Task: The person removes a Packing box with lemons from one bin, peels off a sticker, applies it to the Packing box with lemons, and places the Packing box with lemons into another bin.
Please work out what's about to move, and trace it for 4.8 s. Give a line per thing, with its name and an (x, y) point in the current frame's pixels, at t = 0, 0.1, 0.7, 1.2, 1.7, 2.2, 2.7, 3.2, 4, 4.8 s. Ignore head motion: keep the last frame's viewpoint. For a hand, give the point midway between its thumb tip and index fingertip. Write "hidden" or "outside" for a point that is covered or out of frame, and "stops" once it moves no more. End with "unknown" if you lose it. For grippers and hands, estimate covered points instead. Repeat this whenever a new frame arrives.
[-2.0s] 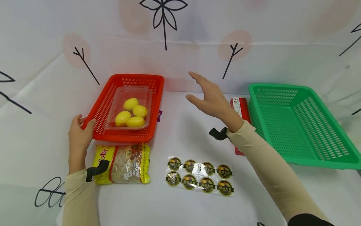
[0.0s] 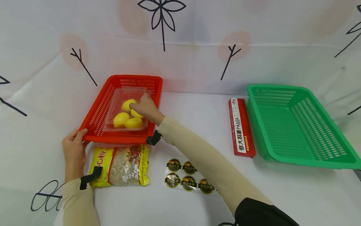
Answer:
clear plastic box of lemons: (127, 109) (127, 109) (127, 109) (125, 109) (124, 110) (123, 110) (119, 108) (119, 104) (129, 102) (142, 105)
right hand: (143, 100) (144, 100) (146, 98) (143, 104) (147, 102) (147, 100) (139, 100) (139, 96) (153, 90) (165, 89)

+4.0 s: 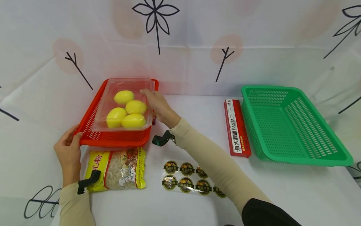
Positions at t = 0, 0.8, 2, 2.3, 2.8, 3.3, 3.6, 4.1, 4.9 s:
clear plastic box of lemons: (125, 105) (138, 107) (176, 117) (184, 120) (189, 129) (190, 134) (190, 134) (191, 133) (195, 135)
left hand: (83, 128) (82, 128) (82, 129) (82, 128) (82, 129) (82, 128) (81, 128) (80, 124) (181, 155)
right hand: (148, 93) (161, 91) (195, 98) (201, 103) (204, 112) (203, 117) (206, 118) (215, 133) (223, 131)

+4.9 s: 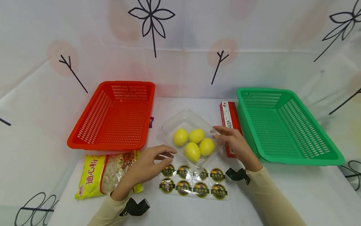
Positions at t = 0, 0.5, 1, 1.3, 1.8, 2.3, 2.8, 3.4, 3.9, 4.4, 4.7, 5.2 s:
left hand: (178, 157) (164, 146) (166, 147) (166, 148) (165, 150) (164, 151) (163, 149) (164, 151) (165, 150) (167, 150) (169, 151) (174, 156)
right hand: (219, 132) (217, 129) (224, 125) (224, 136) (224, 135) (226, 139) (224, 141) (225, 147) (224, 145) (223, 144) (225, 142) (229, 145)

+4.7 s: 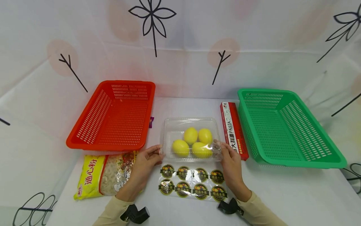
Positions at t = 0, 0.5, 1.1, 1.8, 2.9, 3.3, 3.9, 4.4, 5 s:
left hand: (168, 152) (174, 156) (179, 163) (176, 161) (170, 156) (173, 158) (172, 157) (168, 150) (168, 149)
right hand: (226, 144) (229, 146) (228, 145) (228, 141) (219, 155) (219, 156) (221, 156) (224, 155) (224, 154)

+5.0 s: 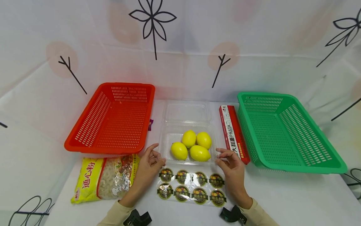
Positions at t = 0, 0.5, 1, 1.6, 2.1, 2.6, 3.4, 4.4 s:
clear plastic box of lemons: (188, 143) (188, 143) (189, 141) (193, 148) (191, 147) (189, 142) (188, 140) (188, 140)
sheet of round stickers: (191, 186) (191, 186) (191, 186) (191, 186) (191, 186) (191, 186) (196, 178) (198, 189)
left hand: (167, 152) (167, 152) (166, 152) (166, 155) (165, 158) (166, 160) (174, 186) (175, 190)
right hand: (224, 158) (228, 135) (216, 115) (227, 149) (223, 168) (223, 158) (218, 181) unknown

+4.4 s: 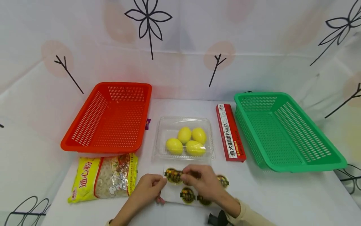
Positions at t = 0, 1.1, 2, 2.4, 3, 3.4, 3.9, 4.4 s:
clear plastic box of lemons: (184, 138) (184, 138) (186, 140) (186, 143) (180, 140) (179, 139) (188, 131) (207, 127)
sheet of round stickers: (195, 186) (199, 207) stops
left hand: (172, 187) (189, 143) (168, 142) (166, 143) (168, 142) (170, 137) (176, 126) (194, 118)

